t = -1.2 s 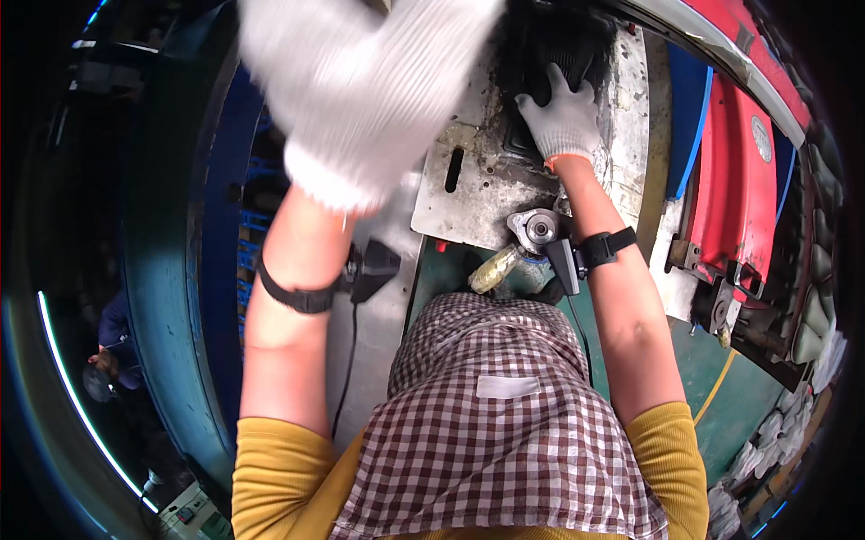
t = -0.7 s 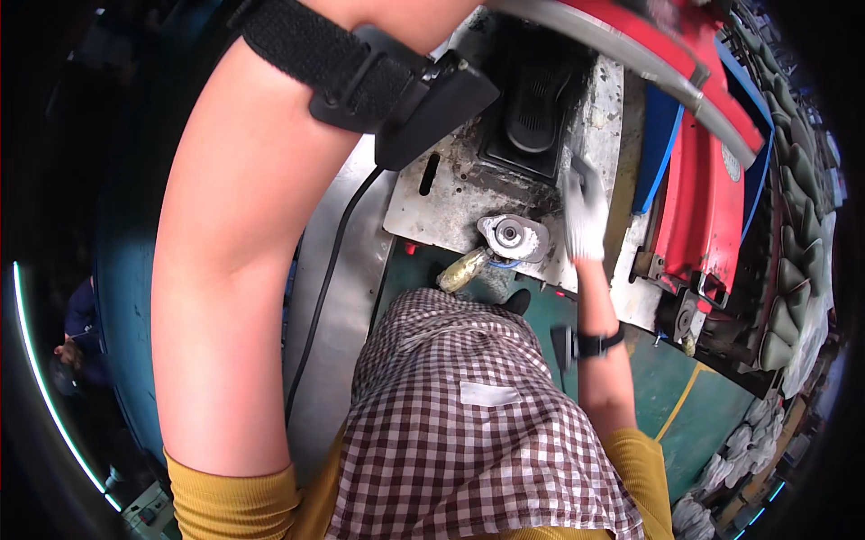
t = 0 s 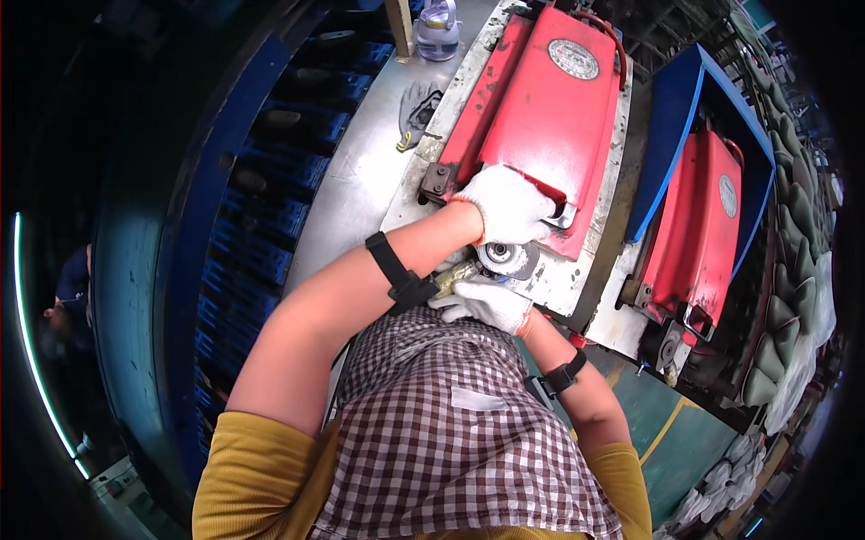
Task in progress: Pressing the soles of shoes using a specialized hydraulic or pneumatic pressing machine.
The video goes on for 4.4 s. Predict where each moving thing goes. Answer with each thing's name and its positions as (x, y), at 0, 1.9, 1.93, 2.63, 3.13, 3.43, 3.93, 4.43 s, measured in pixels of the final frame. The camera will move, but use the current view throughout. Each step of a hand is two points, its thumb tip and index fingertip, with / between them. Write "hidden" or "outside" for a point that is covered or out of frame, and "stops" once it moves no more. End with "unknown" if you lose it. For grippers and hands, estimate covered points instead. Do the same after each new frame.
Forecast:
red press lid: (700, 229) (700, 229) (700, 229) (700, 229) (700, 229) (704, 232) (748, 227) (810, 236)
brass-handled latch lever: (453, 275) (523, 293) stops
brass-handled latch lever: (670, 374) (670, 374) (670, 374) (670, 374) (671, 370) (639, 374) (641, 389) (641, 389)
left hand: (543, 231)/(532, 216) (533, 231)/(517, 211) (535, 229)/(519, 209) (537, 229)/(522, 210) (660, 315)/(683, 295) (674, 341)/(696, 336) (765, 331)/(774, 310) (662, 321)/(686, 270)
right hand: (456, 285)/(435, 282) (659, 525)/(658, 507) outside/(646, 525) (722, 355)/(739, 334) (656, 362)/(660, 366) (620, 378)/(624, 379) (671, 282)/(682, 274) (721, 310)/(705, 286)

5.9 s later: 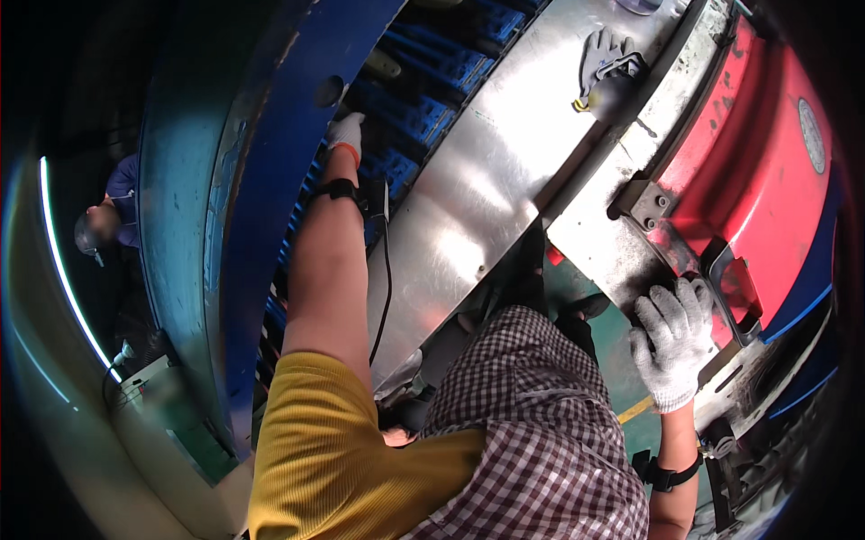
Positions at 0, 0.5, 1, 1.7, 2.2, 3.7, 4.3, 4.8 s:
black shoe on a last: hidden hidden hidden hidden hidden (347, 86) (320, 211) (347, 243)
left hand: (358, 109)/(344, 111) (421, 197)/(396, 176) (428, 194)/(404, 181) (397, 100)/(353, 113) (392, 89)/(383, 95) (378, 74)/(366, 89) (297, 200)/(314, 195) (335, 263)/(362, 240)
right hand: (645, 334)/(646, 304) (646, 329)/(648, 300) (648, 324)/(655, 297) (643, 330)/(649, 303) (646, 327)/(651, 299) (648, 324)/(651, 294) (653, 323)/(655, 296) (648, 313)/(650, 284)

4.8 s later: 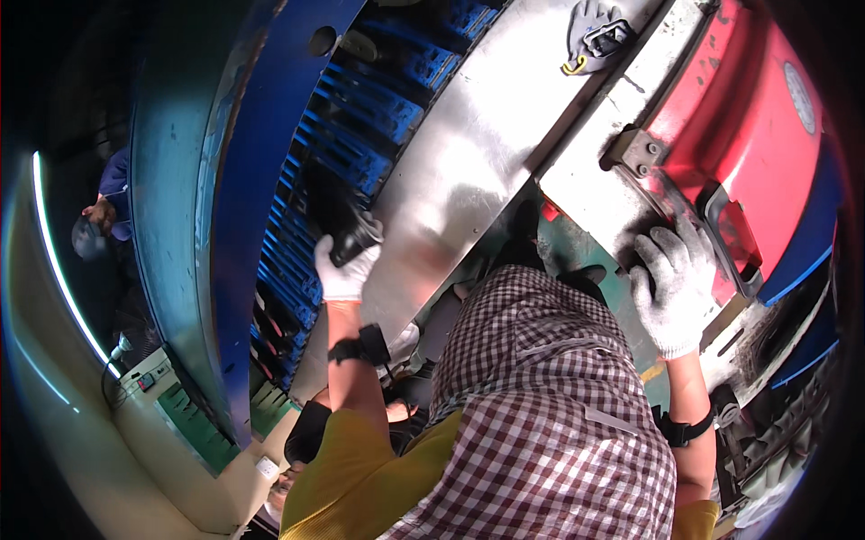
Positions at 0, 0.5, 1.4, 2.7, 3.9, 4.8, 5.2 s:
brass-handled latch lever: hidden hidden hidden (657, 303) (657, 303) (656, 285) (658, 288)
brass-handled latch lever: hidden (712, 428) (712, 428) (694, 437) hidden (712, 427) (712, 427)
black shoe on a last: (341, 216) (653, 208) (791, 271) hidden hidden hidden hidden
left hand: (328, 235)/(356, 214) (597, 354)/(628, 227) unknown
right hand: (646, 268)/(646, 237) (627, 343)/(688, 232) (769, 275)/(793, 279) (695, 411)/(693, 389) (699, 399)/(687, 402) (623, 272)/(632, 254) (625, 270)/(626, 266)

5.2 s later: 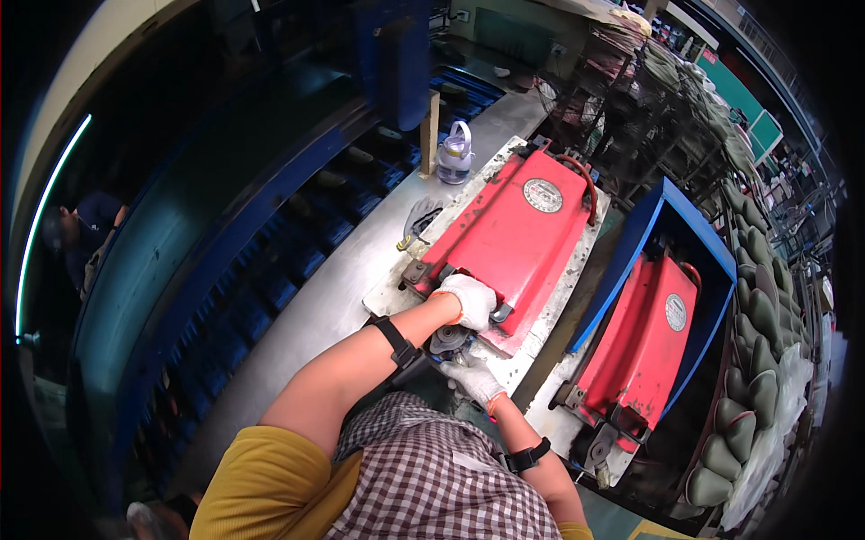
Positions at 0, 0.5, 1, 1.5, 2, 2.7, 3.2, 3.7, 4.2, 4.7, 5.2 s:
red press lid: (514, 243) (512, 243) (516, 245) (516, 244) (516, 244) (516, 245) (515, 245) (508, 236) (506, 237) (542, 223) (555, 155)
brass-handled latch lever: (459, 362) (461, 361) (464, 361) (465, 361) (464, 361) (462, 361) (461, 362) (457, 367) (413, 362) (408, 350) (408, 350)
left hand: (479, 327)/(476, 316) (478, 328)/(473, 314) (479, 327)/(474, 315) (479, 328)/(475, 315) (479, 327)/(474, 314) (478, 324)/(476, 315) (477, 322)/(475, 315) (479, 325)/(472, 314) (484, 321)/(476, 313) (571, 227)/(596, 183) (437, 266)/(437, 220)
right hand: (441, 366)/(446, 368) (439, 364)/(443, 364) (438, 364)/(443, 366) (438, 364)/(445, 366) (439, 362)/(443, 363) (439, 363)/(444, 366) (438, 363)/(443, 363) (434, 360)/(446, 390) (393, 357)/(398, 380) (480, 299)/(491, 290) (485, 269)/(520, 236)

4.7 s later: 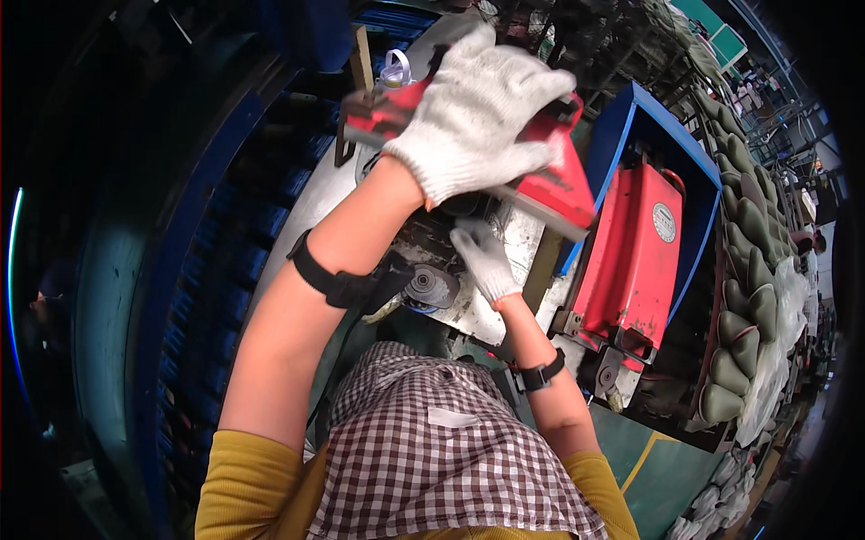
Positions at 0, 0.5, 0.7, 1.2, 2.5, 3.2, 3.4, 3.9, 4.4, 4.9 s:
red press lid: (507, 142) (511, 61) (511, 61) (511, 61) (511, 61) (511, 61) (511, 61) (511, 61) (601, 133) (484, 153)
black shoe on a last: hidden (467, 172) (457, 202) (295, 230) hidden hidden hidden hidden hidden hidden
black shoe on a last: hidden hidden hidden hidden (215, 316) (282, 260) (353, 219) (469, 178) (477, 181) hidden
left hand: (545, 142)/(570, 87) (392, 212)/(382, 160) (357, 221)/(370, 207) (269, 219)/(283, 217) (190, 309)/(201, 308) (258, 296)/(271, 273) (325, 264)/(342, 229) (320, 132)/(279, 60) (587, 53)/(572, 31) (497, 248)/(472, 233)
right hand: (451, 236)/(461, 222) (451, 200)/(483, 158) (473, 202)/(476, 180) (403, 283)/(404, 251) (417, 281)/(411, 262) (354, 281)/(361, 244) (343, 263)/(377, 212) (443, 183)/(469, 158) (481, 195)/(509, 187) (415, 352)/(412, 332)

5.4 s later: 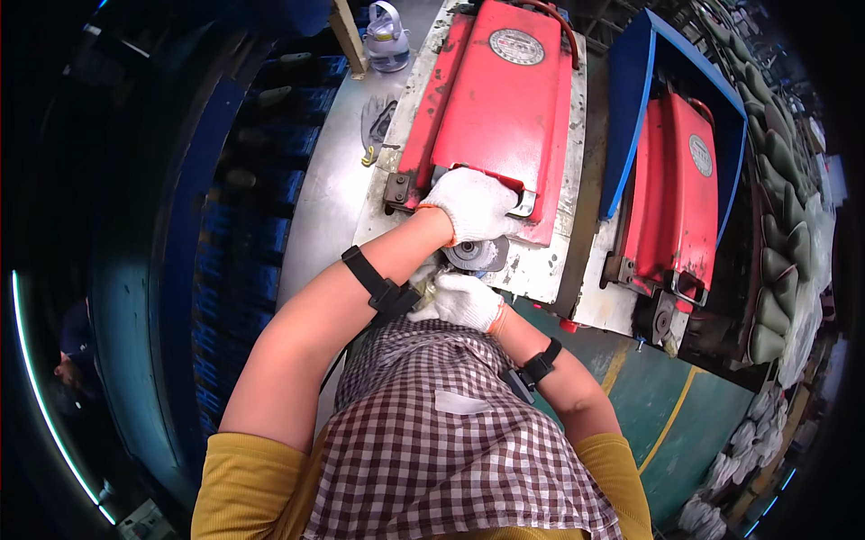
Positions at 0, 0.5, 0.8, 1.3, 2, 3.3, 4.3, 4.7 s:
red press lid: (676, 196) (676, 196) (676, 196) (688, 203) (737, 186) (731, 145) stops
brass-handled latch lever: (426, 281) (504, 289) (504, 289) (504, 289) (504, 289) hidden hidden hidden
brass-handled latch lever: (670, 344) (670, 344) (673, 339) (632, 348) (638, 370) hidden hidden hidden
left hand: (515, 228)/(495, 214) (529, 225)/(493, 208) (587, 240)/(593, 224) (661, 306)/(686, 293) (782, 267)/(790, 250) (299, 300)/(304, 290) (371, 325)/(347, 302) (387, 371)/(362, 370)
right hand: (440, 274)/(413, 275) (558, 304)/(545, 290) (675, 328)/(674, 327) (623, 353)/(619, 354) (656, 228)/(671, 210) (475, 324)/(453, 300) (513, 309)/(493, 304) (494, 289)/(479, 285)

